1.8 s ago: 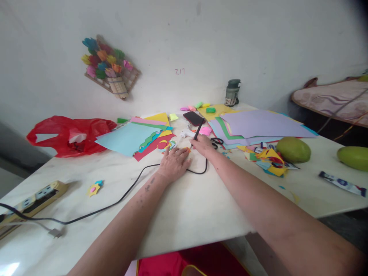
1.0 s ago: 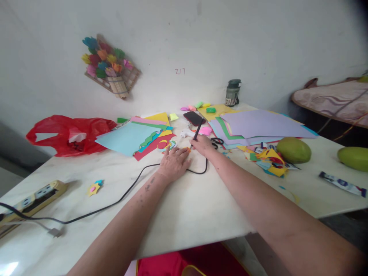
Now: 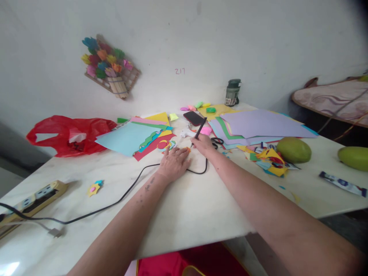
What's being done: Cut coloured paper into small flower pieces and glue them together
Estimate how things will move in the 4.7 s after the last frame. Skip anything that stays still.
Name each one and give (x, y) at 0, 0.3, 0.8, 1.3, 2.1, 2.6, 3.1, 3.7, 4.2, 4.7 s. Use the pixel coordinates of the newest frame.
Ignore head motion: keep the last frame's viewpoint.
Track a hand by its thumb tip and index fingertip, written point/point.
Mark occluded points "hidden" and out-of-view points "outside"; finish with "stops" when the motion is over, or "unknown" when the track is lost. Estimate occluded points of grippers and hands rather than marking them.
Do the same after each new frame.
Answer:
left hand: (190, 160)/(191, 152) (185, 156)/(187, 149) (181, 157)/(185, 147) (182, 156)/(184, 148) (183, 158)/(187, 152) stops
right hand: (192, 139)/(191, 141) (191, 140)/(191, 142) (191, 140)/(191, 143) (187, 144)/(188, 147) stops

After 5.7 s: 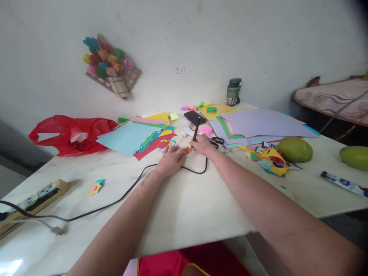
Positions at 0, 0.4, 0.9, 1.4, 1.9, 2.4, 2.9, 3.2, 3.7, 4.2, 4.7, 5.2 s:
right hand: (190, 142)/(190, 144) (187, 141)/(188, 143) (184, 146)/(185, 146) (182, 147)/(184, 147) (183, 146)/(185, 147) (184, 146)/(185, 147) stops

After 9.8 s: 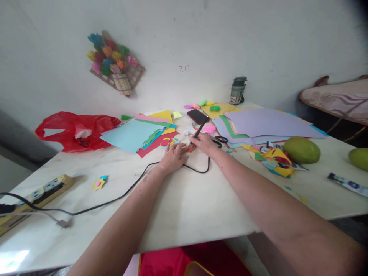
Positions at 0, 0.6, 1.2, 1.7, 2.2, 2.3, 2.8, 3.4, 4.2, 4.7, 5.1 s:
left hand: (186, 157)/(188, 146) (193, 160)/(193, 149) stops

